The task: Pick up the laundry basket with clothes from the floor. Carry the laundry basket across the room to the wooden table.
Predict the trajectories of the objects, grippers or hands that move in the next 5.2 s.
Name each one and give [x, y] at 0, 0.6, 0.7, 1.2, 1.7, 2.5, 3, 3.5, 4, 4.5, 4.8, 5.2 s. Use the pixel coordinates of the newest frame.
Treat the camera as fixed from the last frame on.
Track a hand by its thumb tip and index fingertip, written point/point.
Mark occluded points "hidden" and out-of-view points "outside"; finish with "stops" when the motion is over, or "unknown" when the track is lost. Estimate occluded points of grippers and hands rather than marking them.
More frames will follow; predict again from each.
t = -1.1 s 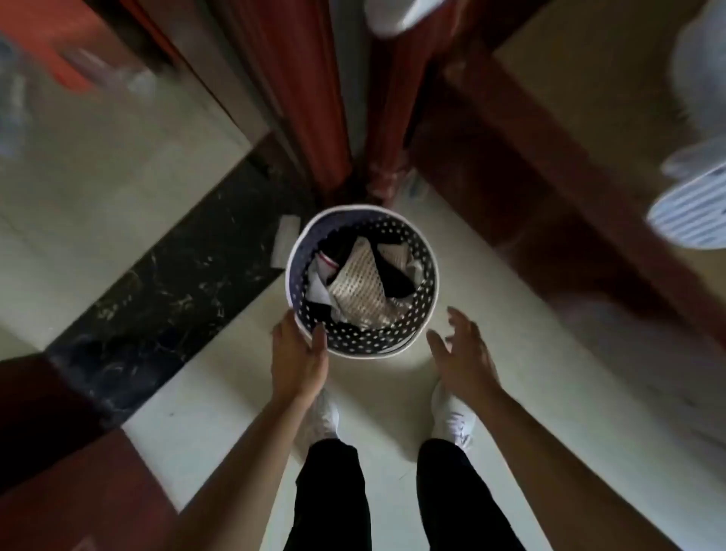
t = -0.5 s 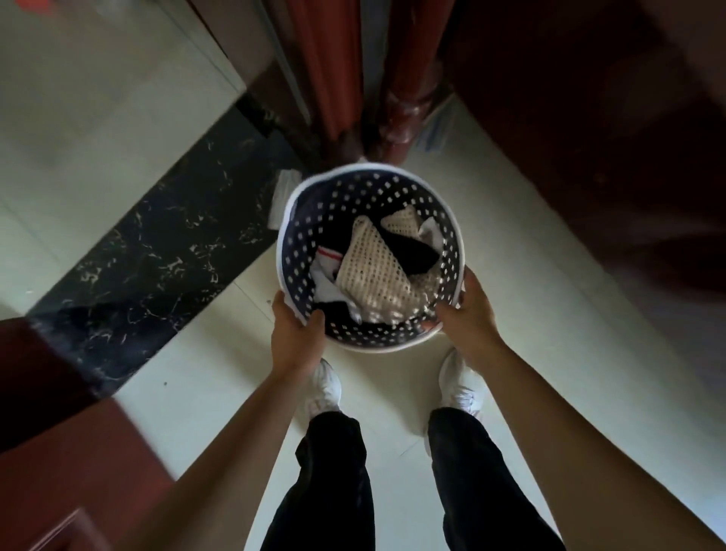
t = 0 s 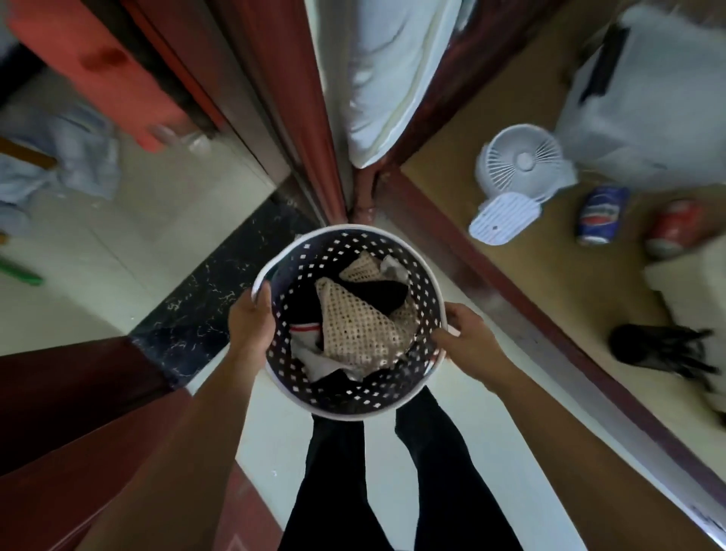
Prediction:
round perforated laundry basket with clothes: [352, 322] [381, 293] [407, 332] hidden hidden hidden hidden hidden hidden hidden hidden hidden
left hand: [265, 283]/[272, 297] [28, 236]/[102, 248] [125, 284]/[152, 240] outside unknown
right hand: [430, 333]/[431, 311] [713, 352]/[683, 241] outside unknown

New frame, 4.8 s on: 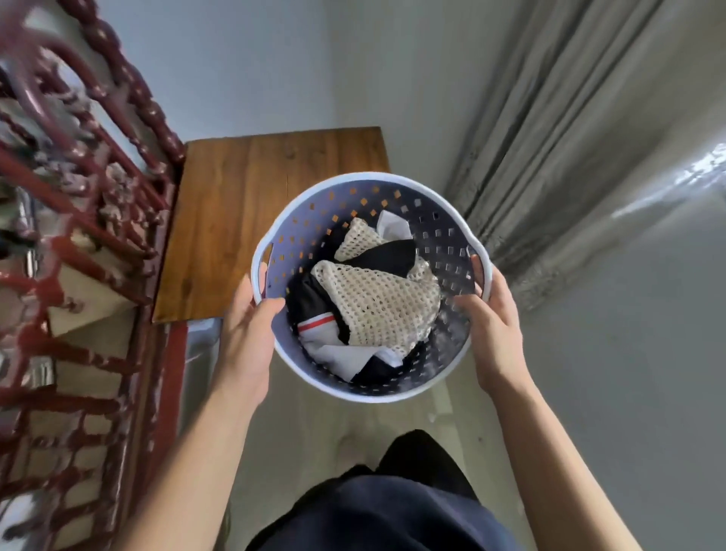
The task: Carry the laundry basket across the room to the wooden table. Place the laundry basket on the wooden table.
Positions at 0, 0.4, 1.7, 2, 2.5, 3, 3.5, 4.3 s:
round perforated laundry basket with clothes: [371, 286] [354, 189] [242, 152] [245, 153] [222, 125] [202, 102] [194, 104] [190, 102]
left hand: [277, 302]/[280, 263] [289, 206]/[293, 174] [203, 176]/[182, 158] [242, 200]/[238, 207] [217, 167]/[205, 187] [187, 139]/[180, 154] [167, 151]/[162, 154] [187, 146]/[187, 157]
right hand: [457, 305]/[459, 259] [415, 197]/[413, 164] [292, 171]/[309, 143] [277, 178]/[289, 164] [248, 145]/[266, 141] [223, 123]/[240, 120] [232, 120]/[236, 112] [225, 122]/[228, 121]

